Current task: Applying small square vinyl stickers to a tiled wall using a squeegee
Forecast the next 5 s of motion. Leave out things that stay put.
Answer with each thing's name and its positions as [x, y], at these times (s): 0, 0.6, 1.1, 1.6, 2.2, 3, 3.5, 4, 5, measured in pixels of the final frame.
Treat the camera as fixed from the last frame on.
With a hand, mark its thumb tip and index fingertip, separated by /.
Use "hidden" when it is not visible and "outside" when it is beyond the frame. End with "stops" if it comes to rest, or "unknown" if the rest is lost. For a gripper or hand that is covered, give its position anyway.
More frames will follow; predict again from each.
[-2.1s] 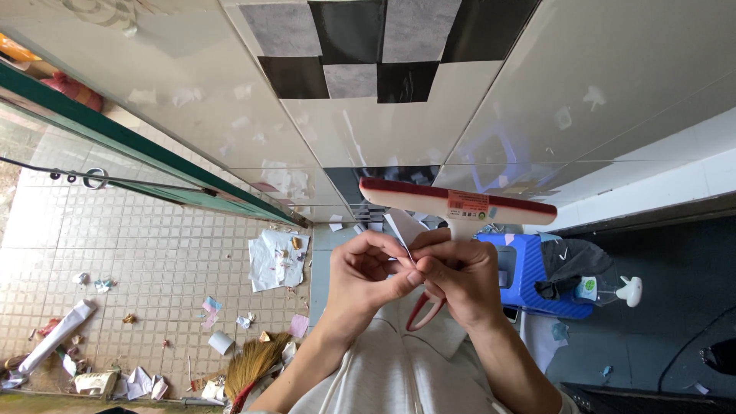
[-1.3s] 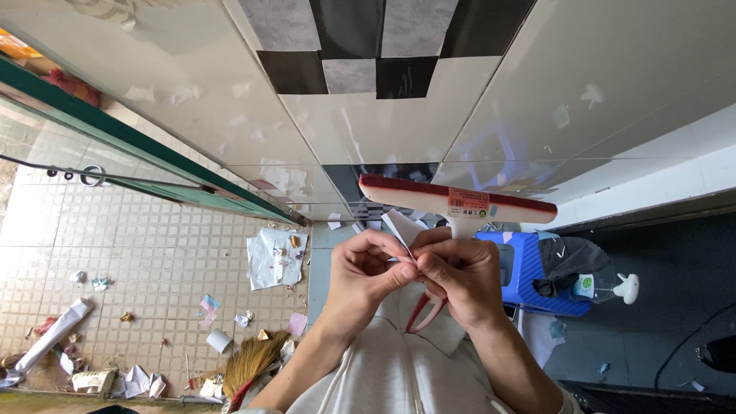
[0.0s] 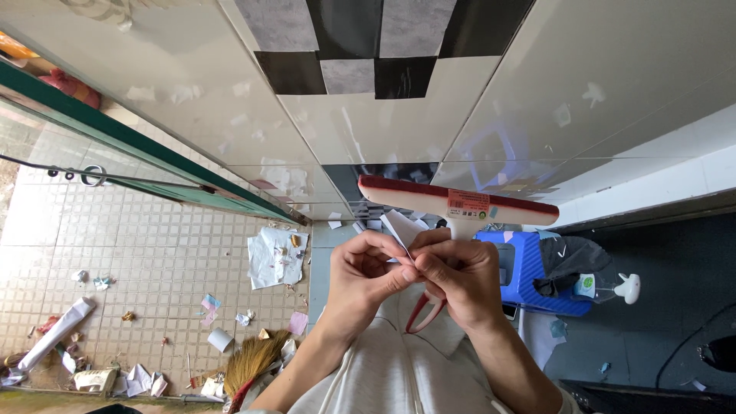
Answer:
grey square vinyl sticker: [401, 230] [401, 230] [401, 231] [397, 231] [397, 234] [396, 234] [394, 235] [393, 235] [410, 248]
left hand: [421, 272]/[405, 254] [414, 268]/[402, 253] [414, 269]/[401, 253] [410, 269]/[398, 256] [413, 269]/[401, 255] [416, 265]/[404, 253] [411, 264]/[396, 254] [410, 267]/[394, 257] [412, 267]/[389, 246]
right hand: [419, 258]/[415, 261] [419, 259]/[415, 261] [417, 260]/[415, 261] [414, 268]/[412, 268] [412, 258]/[410, 258] [415, 255]/[413, 258] [417, 257]/[408, 259] [416, 260]/[407, 259] [405, 253]/[410, 244]

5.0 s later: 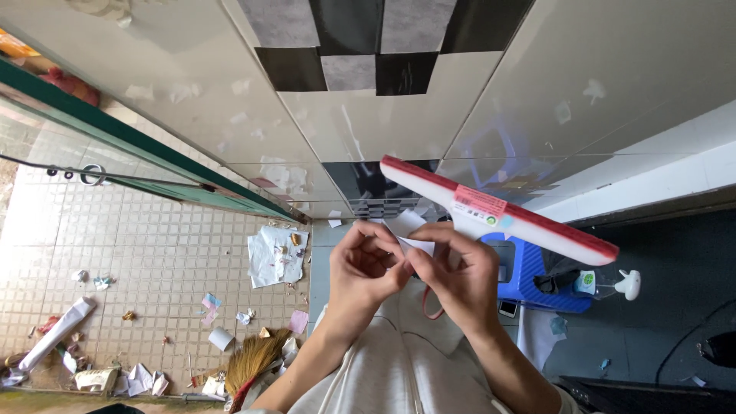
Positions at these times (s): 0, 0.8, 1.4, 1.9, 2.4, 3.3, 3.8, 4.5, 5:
red and white squeegee: [475, 219] [459, 209] [451, 212] [511, 198] [523, 200] [571, 217] [645, 209] [566, 194] [564, 155]
grey square vinyl sticker: [413, 245] [424, 262] [431, 245] [442, 229] [451, 240] [465, 230] [460, 160] [457, 82] [475, 163]
left hand: [415, 264]/[392, 244] [434, 318]/[417, 235] [420, 251]/[417, 249] [430, 241]/[430, 236] [427, 242]/[441, 238] [475, 276]/[466, 253] [465, 162]/[461, 185] [445, 100]/[438, 109] [467, 176]/[472, 165]
right hand: [408, 250]/[413, 241] [436, 231]/[433, 242] [435, 231]/[424, 230] [471, 217]/[467, 199] [479, 218]/[478, 218] [499, 212]/[501, 212] [564, 182]/[586, 164] [517, 207]/[518, 199] [516, 161]/[509, 154]

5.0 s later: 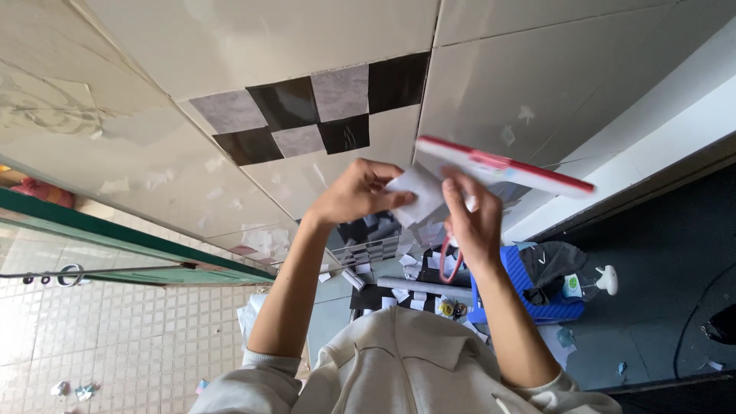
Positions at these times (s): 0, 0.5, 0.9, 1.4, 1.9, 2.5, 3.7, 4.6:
red and white squeegee: [485, 171] [481, 163] [483, 170] [480, 181] [493, 193] [474, 196] [461, 177] [474, 172]
grey square vinyl sticker: [416, 192] [410, 181] [407, 170] [405, 176] [384, 163] [382, 157] [410, 179] [405, 165]
left hand: [412, 204]/[414, 194] [392, 193]/[395, 194] [385, 171]/[393, 171] [400, 177]/[402, 172] [380, 165]/[378, 160] [380, 158]/[379, 156] [410, 183]/[413, 179] [389, 164]/[385, 172]
right hand: [448, 183]/[444, 179] [431, 176]/[436, 173] [429, 170]/[435, 166] [425, 184]/[434, 171] [446, 194]/[453, 178] [430, 203]/[432, 196] [430, 188]/[427, 181] [427, 177]/[432, 162]

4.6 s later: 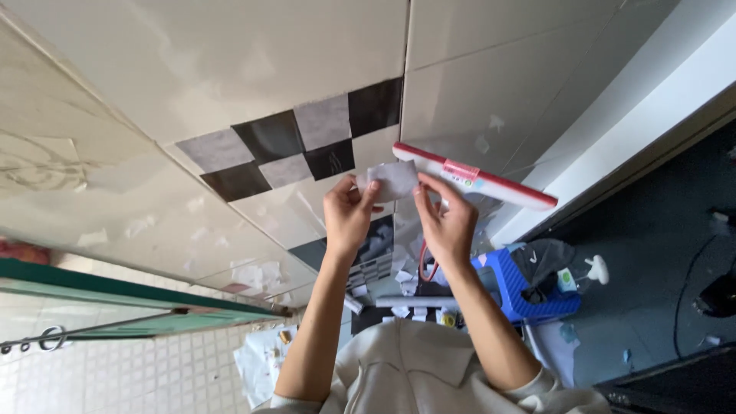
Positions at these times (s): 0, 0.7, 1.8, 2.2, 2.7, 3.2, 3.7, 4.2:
red and white squeegee: [459, 181] [474, 193] [467, 183] [466, 183] [467, 184] [477, 184] [465, 185] [466, 179]
grey square vinyl sticker: [391, 182] [373, 153] [375, 145] [374, 147] [374, 145] [383, 152] [385, 160] [378, 152]
left hand: [375, 182]/[372, 191] [366, 159]/[368, 162] [366, 151]/[367, 160] [362, 152]/[364, 157] [364, 153]/[366, 158] [381, 164]/[386, 167] [372, 159]/[374, 164] [364, 151]/[366, 158]
right hand: [414, 190]/[417, 175] [445, 199]/[452, 180] [447, 194]/[437, 191] [446, 197]/[437, 190] [445, 197]/[437, 191] [453, 195]/[448, 190] [450, 188]/[446, 185] [445, 187]/[445, 181]

